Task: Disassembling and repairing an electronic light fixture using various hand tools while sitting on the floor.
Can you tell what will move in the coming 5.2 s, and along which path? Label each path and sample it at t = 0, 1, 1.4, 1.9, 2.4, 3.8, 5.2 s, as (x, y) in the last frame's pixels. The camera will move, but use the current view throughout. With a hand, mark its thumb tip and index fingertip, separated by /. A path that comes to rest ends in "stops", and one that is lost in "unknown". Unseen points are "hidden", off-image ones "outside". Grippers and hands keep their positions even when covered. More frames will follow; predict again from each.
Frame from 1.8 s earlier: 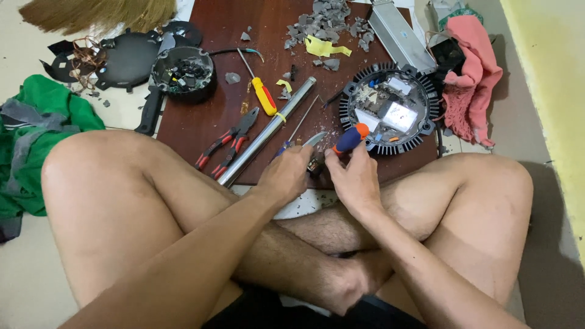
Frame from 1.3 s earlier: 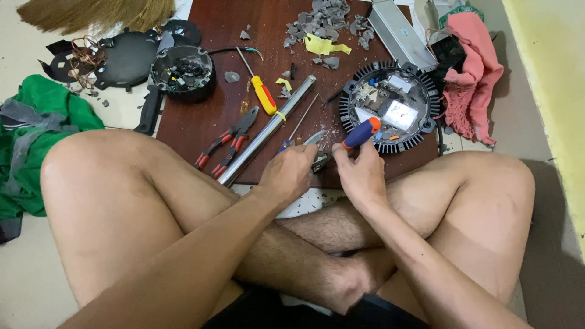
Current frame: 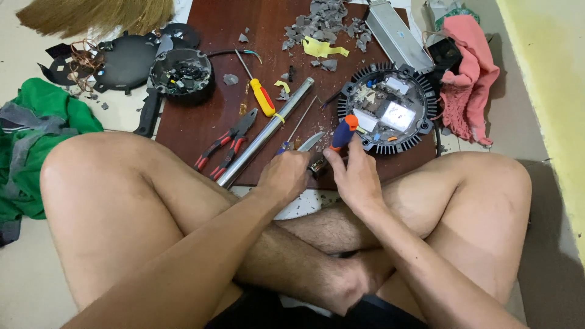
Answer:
blue and orange screwdriver: (342, 136) (335, 139) (334, 140) (338, 135) (344, 143) hidden (330, 139)
silver metal tube: (268, 131) (280, 116) (319, 79) (352, 133) (358, 89) (361, 126) (283, 122)
left hand: (304, 173)/(304, 171) (253, 140)/(248, 143) (315, 121)/(295, 136) (338, 184)/(305, 190) (346, 157)/(314, 173) (343, 179)/(316, 187) (278, 141)/(271, 125)
right hand: (327, 150)/(339, 147) (320, 159)/(337, 146) (320, 160)/(334, 150) (333, 165)/(338, 132) (337, 153)/(336, 156) (332, 170)/(340, 145) (325, 163)/(337, 153)

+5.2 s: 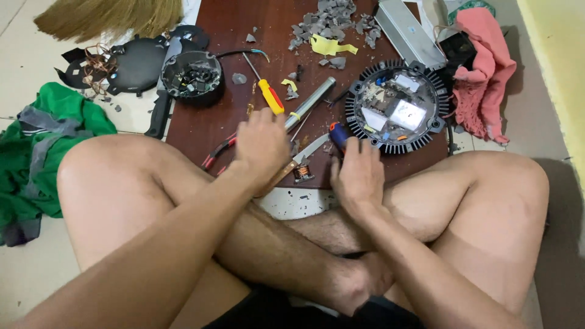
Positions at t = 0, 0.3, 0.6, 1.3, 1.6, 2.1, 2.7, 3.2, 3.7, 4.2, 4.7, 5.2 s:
silver metal tube: (292, 121) (279, 128) stops
small copper-wound transformer: (303, 172) (313, 164) (323, 156) (320, 167) (323, 159) (323, 152) (328, 157) (330, 155) (320, 165) (330, 163) (320, 164) (323, 169)
left hand: (287, 140)/(279, 124) (300, 179)/(306, 164) (320, 152)/(307, 145) (321, 166)/(313, 153) (320, 158)/(315, 149) (322, 153)/(310, 148) (321, 154)/(316, 151) (321, 152)/(320, 148) (313, 154)/(314, 154) (325, 163)/(322, 151) (322, 169)/(317, 158) (316, 180)/(313, 162)
right hand: (334, 162)/(346, 152) (336, 167)/(335, 158) (328, 156)/(324, 151) (327, 163)/(327, 153) (327, 156)/(330, 149) (330, 153)/(326, 147) (328, 150)/(325, 150) (334, 152)/(324, 140) (323, 158)/(321, 151) (334, 156)/(328, 155) (329, 151)/(327, 153) (335, 162)/(331, 157)

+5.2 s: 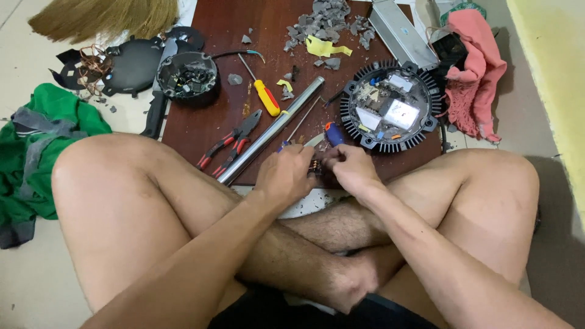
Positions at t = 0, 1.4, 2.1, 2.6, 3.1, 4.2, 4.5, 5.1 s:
blue and orange screwdriver: (335, 136) (325, 158) (338, 140) (333, 121) stops
small copper-wound transformer: (315, 167) (314, 165) (297, 150) (316, 152) (341, 138) (353, 129) (345, 128) (338, 132)
red and black pliers: (234, 139) (234, 139) (234, 139) (234, 139) (242, 135) (314, 148) (313, 147) (311, 152)
left hand: (311, 180)/(307, 162) (300, 168)/(310, 164) (302, 158)/(292, 148) (317, 155)/(303, 154) (239, 151)/(225, 140) (304, 170)/(299, 163) (303, 166)/(297, 149) (310, 172)/(303, 177)
right hand: (330, 162)/(325, 158) (324, 159)/(333, 161) (343, 169)/(346, 149) (309, 165)/(316, 145) (348, 144)/(334, 139) (356, 133)/(357, 132) (355, 131)/(355, 128) (347, 131)/(350, 124)

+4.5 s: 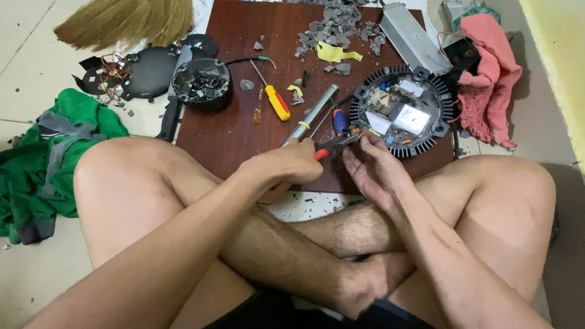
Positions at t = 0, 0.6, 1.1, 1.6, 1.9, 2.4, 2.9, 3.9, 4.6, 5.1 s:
silver metal tube: (299, 133) (299, 133) (299, 133) (299, 133) (299, 133) (299, 133) (299, 133) (303, 124) (299, 127) (277, 119)
small copper-wound transformer: (355, 133) (348, 137) (333, 90) (345, 83) (355, 82) (360, 110) (368, 153) hidden hidden hidden
red and black pliers: (322, 153) (320, 157) (325, 129) (336, 123) (344, 120) (345, 139) (326, 148) (249, 146) (245, 145) (227, 146)
round finned lamp housing: (401, 111) (401, 111) (401, 111) (401, 111) (401, 111) (401, 111) (401, 111) (401, 111) (428, 112) (457, 119)
thin dark blue screwdriver: (312, 135) (312, 135) (312, 135) (312, 135) (312, 135) (312, 135) (312, 135) (312, 135) (308, 123) (286, 113)
left hand: (312, 171)/(306, 154) (319, 177)/(312, 182) (339, 150)/(330, 155) (345, 154)/(337, 144) (350, 163)/(342, 150) (351, 164)/(344, 164) (312, 163)/(317, 140) (321, 156)/(286, 122) (286, 156)/(280, 142) (269, 140)/(262, 129)
right hand: (364, 137)/(364, 134) (357, 137)/(359, 130) (306, 187)/(304, 167) (310, 192)/(314, 159) (312, 184)/(321, 157) (291, 181)/(313, 149) (373, 133)/(367, 138) (429, 103)/(473, 100) (464, 108)/(483, 112) unknown

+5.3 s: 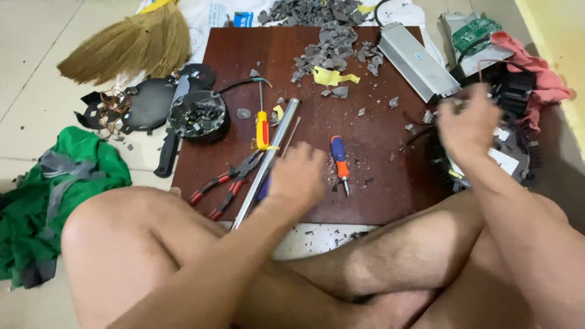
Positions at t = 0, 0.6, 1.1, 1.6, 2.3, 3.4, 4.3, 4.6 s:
blue and orange screwdriver: (340, 162) (339, 147) (314, 149) (299, 159) (289, 207) (293, 229) stops
silver metal tube: (268, 162) (268, 162) (268, 162) (268, 162) (268, 162) (279, 163) (321, 148) (344, 159)
small copper-wound transformer: hidden hidden hidden hidden (338, 176) (328, 169) (337, 163) (352, 164)
rectangular silver LED driver: (418, 62) (419, 62) (415, 65) (397, 79) (352, 144) stops
left hand: (312, 177)/(315, 159) (340, 179)/(345, 171) (315, 180)/(322, 173) (311, 179)/(312, 181) (312, 209)/(312, 204) (263, 190)/(259, 184) (323, 185)/(306, 191) (333, 200)/(315, 204)
right hand: (452, 104)/(461, 103) (427, 96)/(436, 94) (419, 107)/(437, 96) (386, 120)/(428, 103) (349, 167)/(358, 156) (353, 160)/(360, 157) (355, 157)/(372, 137) (359, 159)/(374, 138)

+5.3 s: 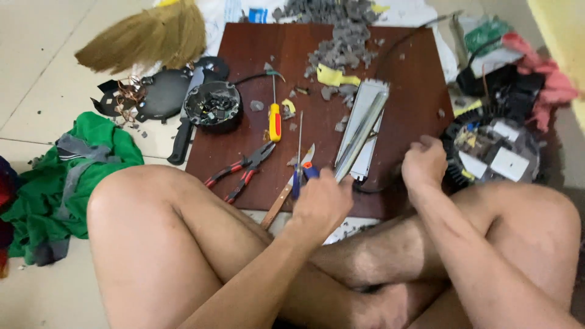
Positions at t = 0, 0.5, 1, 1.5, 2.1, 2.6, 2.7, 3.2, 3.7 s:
silver metal tube: (356, 142) (361, 67) (332, 86) (351, 139) (362, 136) (355, 129) (348, 130) (342, 128) (358, 104)
left hand: (352, 165)/(332, 166) (348, 138)/(330, 148) (328, 133)/(311, 145) (345, 176)/(324, 184) (351, 175)/(330, 180) (343, 159)/(324, 162) (338, 157)/(319, 166) (332, 159)/(315, 166) (340, 142)/(316, 137)
right hand: (415, 139)/(421, 133) (408, 143)/(412, 137) (388, 139)/(396, 133) (390, 141)/(397, 126) (414, 144)/(418, 137) (412, 146)/(415, 139) (412, 146)/(412, 138) (410, 148)/(406, 140) (410, 152)/(400, 141)

